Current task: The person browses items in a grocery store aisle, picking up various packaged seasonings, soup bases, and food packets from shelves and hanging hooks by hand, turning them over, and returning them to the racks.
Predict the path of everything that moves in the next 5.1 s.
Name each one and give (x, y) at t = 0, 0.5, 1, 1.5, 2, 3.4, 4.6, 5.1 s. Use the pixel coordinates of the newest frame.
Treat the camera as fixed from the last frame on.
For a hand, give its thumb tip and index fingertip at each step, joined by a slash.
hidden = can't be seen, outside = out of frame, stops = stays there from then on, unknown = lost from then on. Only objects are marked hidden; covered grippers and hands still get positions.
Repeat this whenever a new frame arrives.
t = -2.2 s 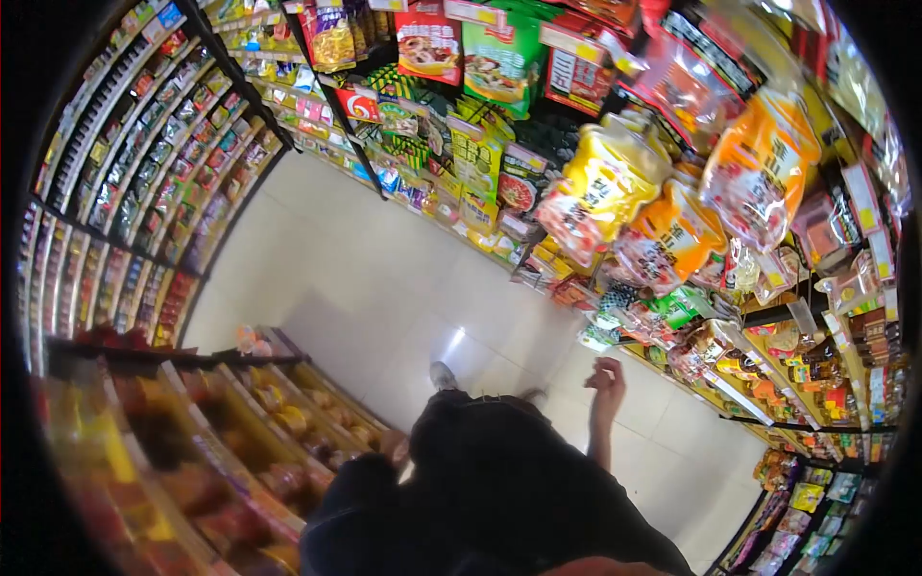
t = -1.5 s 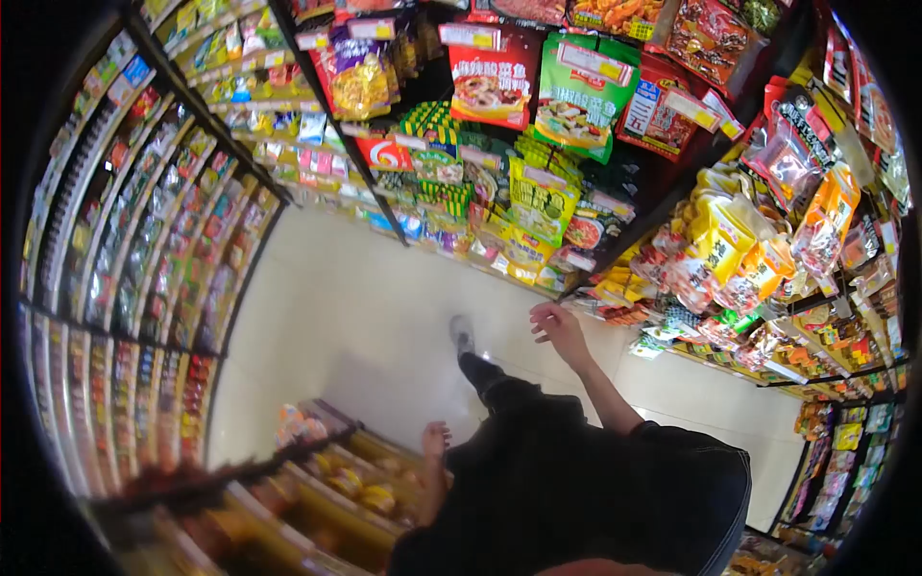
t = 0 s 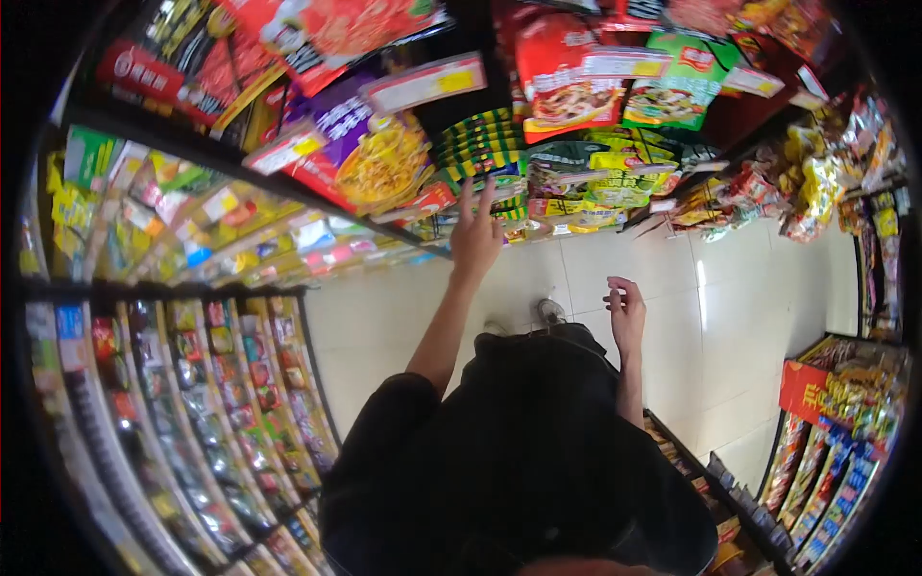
purple golden-soup fish seasoning packet: (360, 151) (360, 151) (368, 150) (366, 149) (361, 193) (451, 229) (812, 137) (816, 47)
left hand: (493, 222)/(492, 179) (355, 207)/(315, 193) (371, 206)/(342, 202) (388, 193)/(358, 180) (348, 262)/(330, 241) (437, 314)/(403, 269) (779, 230)/(791, 218) unknown
right hand: (615, 291)/(612, 280) (583, 288)/(577, 280) (592, 285)/(588, 279) (598, 292)/(591, 284) (604, 284)/(598, 279) (796, 527)/(783, 509) unknown

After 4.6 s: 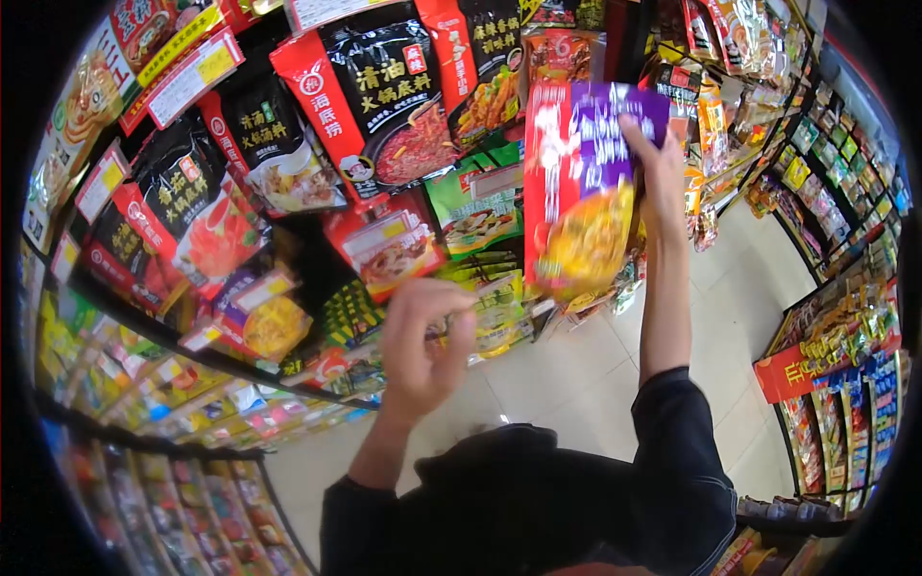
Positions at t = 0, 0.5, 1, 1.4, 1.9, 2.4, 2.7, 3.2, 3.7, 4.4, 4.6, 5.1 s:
purple golden-soup fish seasoning packet: (588, 184) (583, 88) (606, 91) (602, 88) (601, 77) (597, 83) (492, 75) stops
left hand: (468, 314)/(463, 301) (583, 270)/(605, 253) (619, 51)/(611, 7) (608, 38)/outside (602, 43)/outside (575, 54)/(562, 15) (571, 259)/(585, 224) (505, 371)/(511, 351) (451, 406)/(457, 396) (435, 425)/(439, 412) (416, 425)/(421, 417) (415, 432)/(419, 424)
right hand: (623, 120)/(621, 117) (608, 9)/(605, 8) (636, 7)/(632, 9) (620, 0)/(613, 5) (620, 3)/(612, 4) (606, 26)/(626, 15) (711, 301)/(708, 316) (655, 421)/(658, 386) (477, 484)/(471, 471) (509, 520)/(494, 503) (445, 343)/(442, 347) (421, 272)/(413, 274)

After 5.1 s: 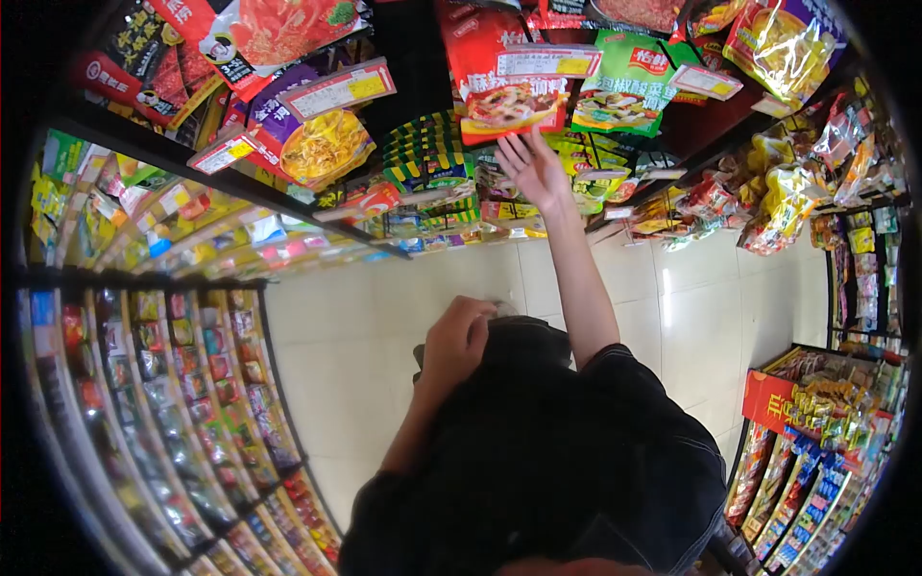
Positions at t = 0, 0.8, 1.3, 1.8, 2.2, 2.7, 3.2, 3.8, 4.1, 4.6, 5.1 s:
red spicy fish seasoning packet: (507, 78) (511, 190) (433, 247) (265, 170) (299, 43) outside outside outside (312, 10) (312, 19) (302, 25)
left hand: (481, 320)/(488, 312) (397, 169)/(410, 145) (286, 256)/(290, 246) (126, 197)/(140, 178) unknown
right hand: (539, 129)/(521, 127) (548, 242)/(546, 221) (477, 306)/(478, 253) (169, 250)/(163, 47) unknown

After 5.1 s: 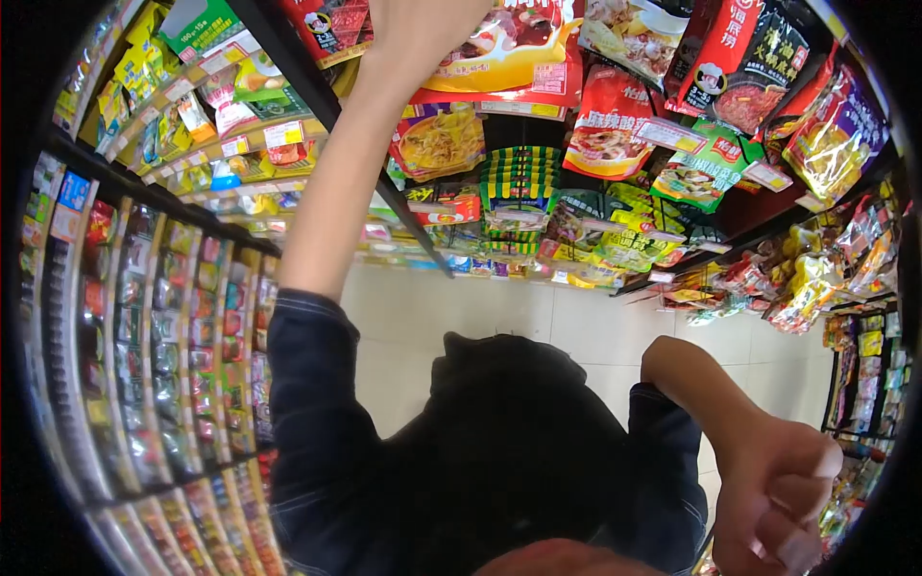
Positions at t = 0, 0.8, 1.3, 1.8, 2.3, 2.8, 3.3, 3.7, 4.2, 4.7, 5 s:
red spicy fish seasoning packet: (497, 32) (511, 28) (519, 31) outside stops
green pickled-pepper fish seasoning packet: (706, 167) (706, 167) (706, 167) (706, 167) (706, 167) (730, 178) (763, 219) (732, 278) (835, 275) (825, 205) (814, 139)
left hand: outside outside outside (463, 299)/(462, 295) (434, 415)/(433, 416) (439, 361)/(445, 362) (457, 363)/(459, 362) (536, 294)/(539, 291) (786, 164)/(786, 143) (801, 80)/(796, 56) (812, 28)/(810, 17)

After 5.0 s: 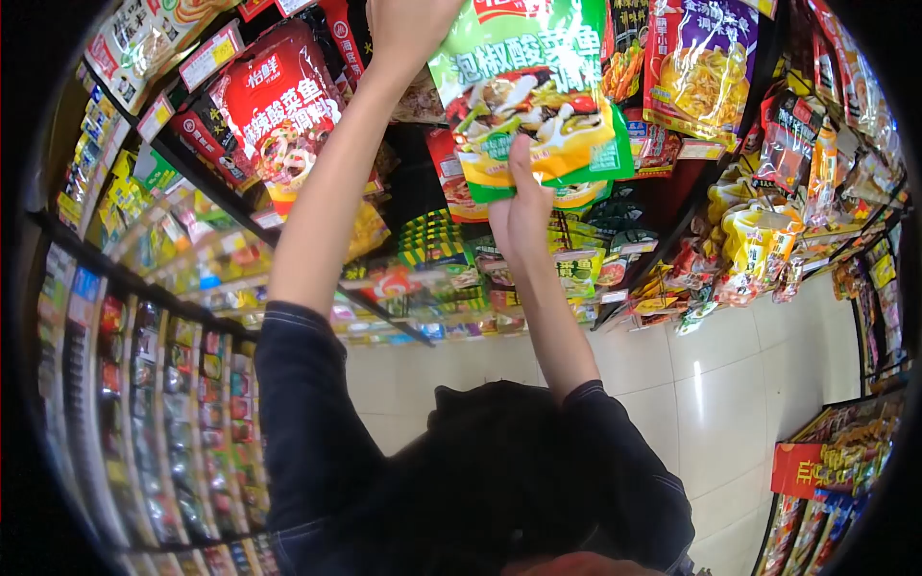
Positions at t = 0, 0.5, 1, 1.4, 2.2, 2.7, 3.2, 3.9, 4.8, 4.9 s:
green pickled-pepper fish seasoning packet: (526, 79) (514, 67) (515, 76) (481, 72) stops
black clear-broth hot pot base packet: (372, 63) (372, 63) (372, 63) (372, 63) (372, 63) (372, 63) (372, 63) (386, 93) (466, 334) (424, 338)
left hand: outside outside (490, 15)/outside (459, 307)/(462, 298) (401, 491)/(403, 489) (342, 434)/(346, 435) (378, 436)/(381, 435) (375, 434)/(377, 437) (346, 308)/(365, 303) (368, 303)/(383, 296)
right hand: (521, 144)/(520, 119) (494, 124)/(500, 104) (526, 266)/(507, 260) (507, 325)/(499, 327) (374, 358)/(368, 352) (377, 313)/(373, 301) (400, 128)/(403, 123) (346, 129)/(379, 132) (507, 393)/(529, 369) (476, 389)/(490, 371)

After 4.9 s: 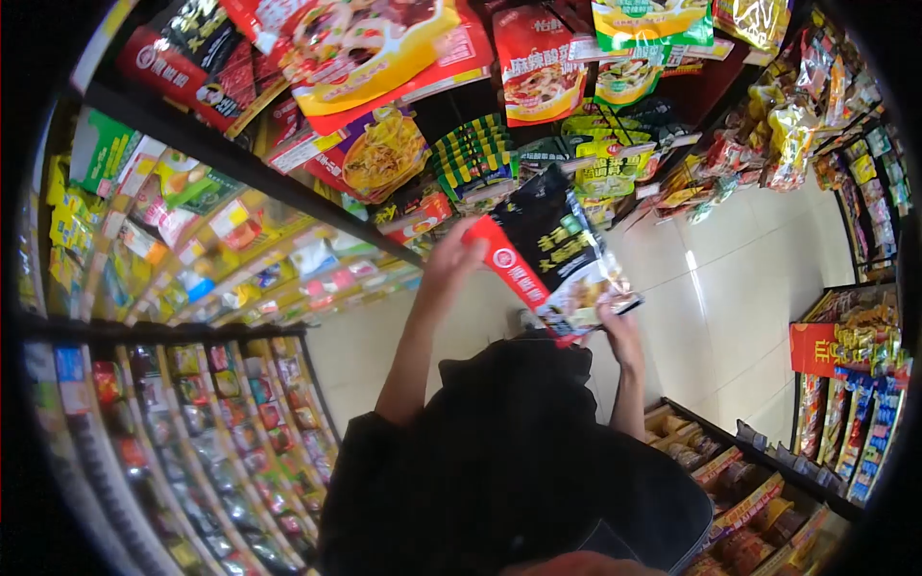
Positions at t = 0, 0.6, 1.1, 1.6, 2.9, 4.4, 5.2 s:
black clear-broth hot pot base packet: (555, 259) (484, 132) (459, 138) (464, 143) (464, 117) hidden hidden
left hand: (475, 232)/(482, 221) (428, 93)/(413, 80) (393, 99)/(371, 86) (402, 94)/(376, 80) (417, 93)/(406, 79) (283, 404)/(289, 403) (246, 402)/(249, 398)
right hand: (606, 304)/(604, 281) (511, 185)/(500, 185) (492, 187)/(481, 182) (488, 187)/(478, 187) (482, 139)/(471, 141) (252, 290)/(252, 289) (180, 284)/(186, 275)

